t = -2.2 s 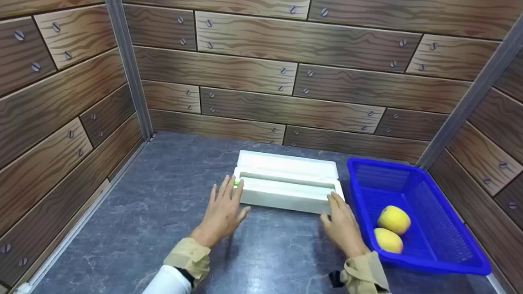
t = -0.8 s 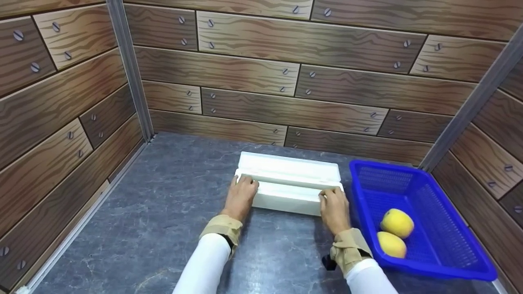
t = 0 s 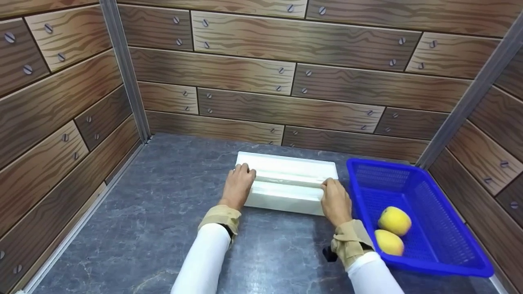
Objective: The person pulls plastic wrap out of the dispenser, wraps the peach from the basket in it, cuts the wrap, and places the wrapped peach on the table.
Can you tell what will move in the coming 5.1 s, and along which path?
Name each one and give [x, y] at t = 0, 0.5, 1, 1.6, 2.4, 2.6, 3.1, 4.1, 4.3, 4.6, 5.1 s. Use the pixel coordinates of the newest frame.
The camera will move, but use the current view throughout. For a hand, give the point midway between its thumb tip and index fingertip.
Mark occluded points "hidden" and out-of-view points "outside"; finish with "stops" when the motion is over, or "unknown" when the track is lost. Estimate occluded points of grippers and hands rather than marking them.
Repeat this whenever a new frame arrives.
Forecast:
clear plastic wrap: [288, 180] [288, 176] [291, 173] [294, 165] [295, 157] [297, 154] [298, 149] [303, 138] [303, 141] [306, 149] [305, 169]
left hand: [258, 180] [258, 174] [259, 166] [262, 154] [261, 137] [261, 133] [261, 122] [266, 100] [265, 104] [266, 115] [263, 141]
right hand: [329, 190] [332, 182] [337, 175] [345, 165] [353, 147] [356, 141] [363, 131] [389, 113] [390, 122] [392, 138] [387, 171]

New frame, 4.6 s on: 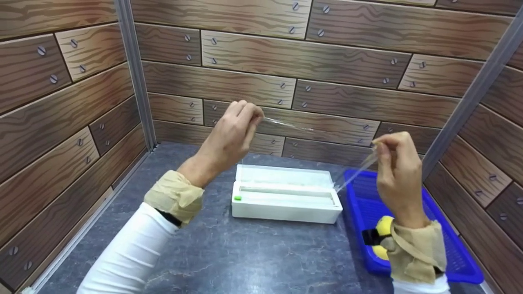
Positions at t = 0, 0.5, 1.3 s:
clear plastic wrap: [304, 155] [303, 173] [309, 209]
left hand: [269, 124] [265, 147] [264, 208]
right hand: [382, 147] [378, 177] [397, 225]

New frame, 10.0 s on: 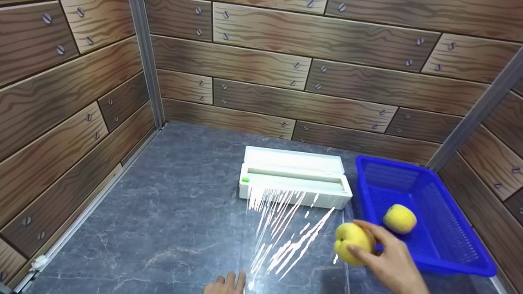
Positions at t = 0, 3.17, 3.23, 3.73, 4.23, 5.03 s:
yellow peach: [354, 243] [299, 280] stops

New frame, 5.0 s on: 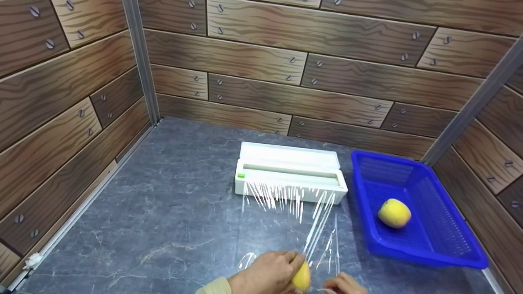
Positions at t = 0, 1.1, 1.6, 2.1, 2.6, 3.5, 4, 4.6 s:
clear plastic wrap: [288, 229] [289, 222] [290, 220] [289, 219] [289, 218] [287, 217] [288, 214] [288, 211]
yellow peach: [298, 274] [295, 260] [291, 258] [291, 254] [289, 252] [289, 246] [287, 244] [288, 239]
left hand: [311, 275] [308, 249] [305, 243] [300, 239] [298, 234] [256, 248] [293, 240] [297, 234]
right hand: [329, 287] [310, 278] [297, 264] [297, 259] [295, 257] [294, 247] [293, 245] [294, 237]

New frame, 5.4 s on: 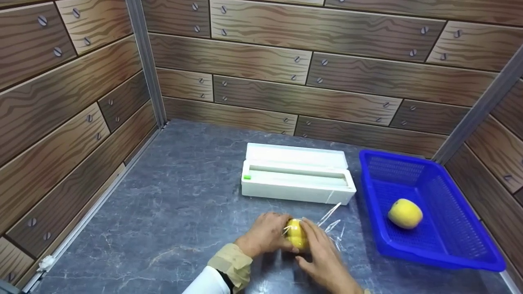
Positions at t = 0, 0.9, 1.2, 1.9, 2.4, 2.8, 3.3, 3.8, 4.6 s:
clear plastic wrap: [297, 214] [301, 207] [303, 204] [301, 204] [302, 202] [301, 203] [300, 208] [295, 209] [303, 209]
yellow peach: [296, 234] [297, 227] [298, 226] [300, 216] [298, 210] [296, 213] [294, 217] [292, 221] [300, 218]
left hand: [301, 236] [305, 226] [305, 223] [303, 217] [302, 212] [303, 211] [276, 183] [262, 181] [261, 182]
right hand: [305, 240] [303, 228] [303, 226] [309, 216] [314, 216] [312, 215] [307, 217] [301, 219] [271, 196]

